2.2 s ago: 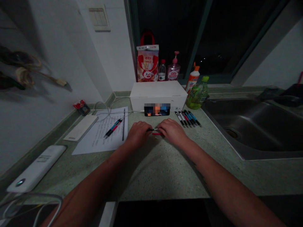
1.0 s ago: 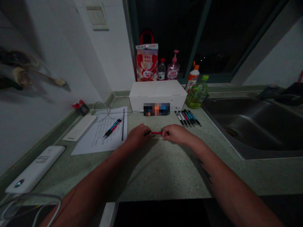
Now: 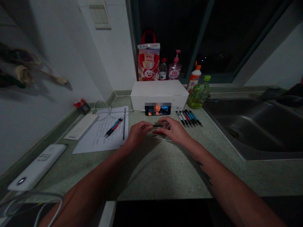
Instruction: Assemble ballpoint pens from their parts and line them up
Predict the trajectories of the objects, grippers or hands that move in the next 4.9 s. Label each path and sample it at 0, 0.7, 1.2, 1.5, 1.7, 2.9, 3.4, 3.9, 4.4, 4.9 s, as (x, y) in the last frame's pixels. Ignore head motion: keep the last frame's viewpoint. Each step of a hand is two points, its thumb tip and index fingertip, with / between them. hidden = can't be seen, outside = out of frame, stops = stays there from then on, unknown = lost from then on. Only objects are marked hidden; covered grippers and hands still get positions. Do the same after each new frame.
black pen grip section: (158, 125) (158, 127) (155, 155) (153, 158) (156, 149) (157, 128) stops
left hand: (151, 127)/(152, 128) (153, 128)/(153, 129) (146, 128)/(148, 127) (146, 129)/(148, 128) (144, 132)/(147, 132) (155, 129)/(153, 128) (155, 129)/(154, 129) (154, 128)/(153, 127) stops
right hand: (158, 128)/(158, 124) (157, 128)/(155, 125) (153, 144)/(155, 144) (154, 165)/(152, 160) (155, 155)/(154, 152) (156, 129)/(156, 129) (157, 126)/(157, 130) (157, 127)/(156, 125) (158, 125)/(157, 127) (157, 126)/(157, 128)

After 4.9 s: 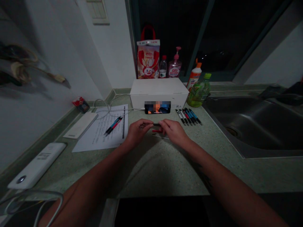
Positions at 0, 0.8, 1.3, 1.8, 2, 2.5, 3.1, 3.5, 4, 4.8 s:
red pen barrel: (157, 131) (160, 132) (159, 132) (158, 131) (158, 131) (158, 129) (162, 123) (162, 123) (163, 122) (165, 119)
black pen grip section: (156, 125) (164, 143) stops
white ink refill: (161, 137) (161, 137) (161, 137) (161, 137) (161, 137) (161, 137) (161, 137) (161, 137) (161, 137) (154, 120)
left hand: (152, 125)/(152, 125) (155, 141)/(157, 140) (151, 137)/(153, 138) (154, 133)/(155, 133) (154, 135)/(155, 136) (150, 128)/(151, 129) (152, 131)/(153, 129) (154, 137)/(155, 139) (153, 136)/(153, 139) (145, 122)/(148, 121)
right hand: (157, 124)/(157, 126) (164, 137)/(163, 139) (164, 134)/(163, 136) (160, 132)/(159, 129) (161, 131)/(161, 131) (161, 130)/(160, 129) (161, 126)/(161, 125) (162, 126)/(162, 125) (164, 125)/(162, 123) (169, 122)/(165, 119)

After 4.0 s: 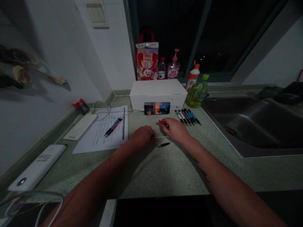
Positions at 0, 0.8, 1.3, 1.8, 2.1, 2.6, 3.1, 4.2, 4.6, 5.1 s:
black pen grip section: (164, 145) (164, 145) (164, 145) (164, 145) (164, 145) (164, 145) (164, 145) (165, 144) (154, 124) (149, 119)
white ink refill: (161, 137) (155, 121) (154, 120) (154, 123) (154, 122) (157, 118) (157, 122) (160, 118) stops
small pen spring: hidden (153, 133) (153, 133) (153, 133) (153, 133) (153, 133) (150, 122) hidden hidden hidden
left hand: (153, 136)/(153, 140) (145, 122)/(148, 121) (145, 122)/(148, 122) (146, 124)/(151, 124) (148, 124)/(149, 117) (150, 133)/(152, 135) (145, 123)/(148, 123) (163, 148)/(162, 144) (151, 127)/(152, 126) (144, 121)/(145, 119)
right hand: (164, 125)/(162, 123) (169, 122)/(164, 119) (166, 123)/(163, 121) (164, 125)/(161, 123) (162, 127)/(155, 122) (164, 123)/(159, 120) (166, 125)/(159, 123) (165, 122)/(160, 118) (168, 121)/(161, 117) (167, 123)/(159, 120)

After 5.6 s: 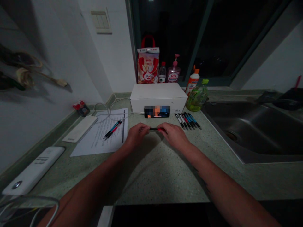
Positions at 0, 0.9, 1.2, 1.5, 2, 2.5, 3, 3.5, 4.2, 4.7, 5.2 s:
black pen grip section: (153, 129) (153, 129) (153, 129) (153, 129) (153, 128) (153, 130) (153, 129) (152, 128) (160, 139) stops
left hand: (149, 127)/(148, 131) (149, 130)/(149, 130) (149, 131)/(149, 132) (149, 128)/(149, 128) (150, 129)/(149, 128) (150, 128)/(148, 129) (150, 128)/(148, 128) (148, 128)/(148, 128) (159, 145)/(156, 144) stops
right hand: (160, 131)/(157, 130) (159, 131)/(156, 129) (158, 131)/(157, 132) (158, 130)/(156, 131) (158, 130)/(156, 131) (158, 130)/(156, 130) (158, 130)/(156, 130) (158, 128)/(158, 127) (161, 122)/(160, 116) (161, 122)/(160, 115) (159, 125)/(158, 115)

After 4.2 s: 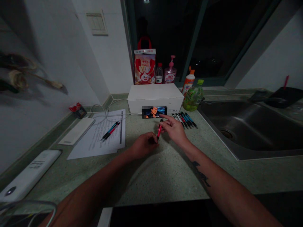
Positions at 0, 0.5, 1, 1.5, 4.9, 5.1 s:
red pen barrel: (160, 129) (160, 129) (159, 130) (169, 119) (194, 120) (194, 120)
black pen grip section: (158, 139) (158, 139) (157, 139) (171, 131) (198, 126) (198, 126)
red and black ballpoint pen: (111, 132) (111, 132) (111, 132) (111, 132) (148, 130) (148, 130)
left hand: (157, 145)/(154, 144) (158, 146)/(155, 144) (159, 146)/(156, 144) (157, 140)/(157, 136) (144, 135)/(148, 132) (144, 135)/(148, 133)
right hand: (158, 122)/(157, 116) (159, 122)/(157, 115) (156, 125)/(155, 115) (166, 117)/(164, 114) unknown

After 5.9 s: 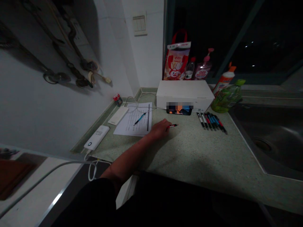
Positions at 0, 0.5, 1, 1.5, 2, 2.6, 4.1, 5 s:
red and black ballpoint pen: (172, 126) (172, 126) (174, 127) (178, 127) (174, 124) (173, 126) stops
left hand: (168, 128)/(172, 127) (168, 128)/(172, 127) (172, 129)/(173, 127) (169, 127)/(172, 126) (170, 124)/(171, 123) (172, 124)/(169, 131) (170, 127)/(173, 126) (174, 130)/(176, 126)

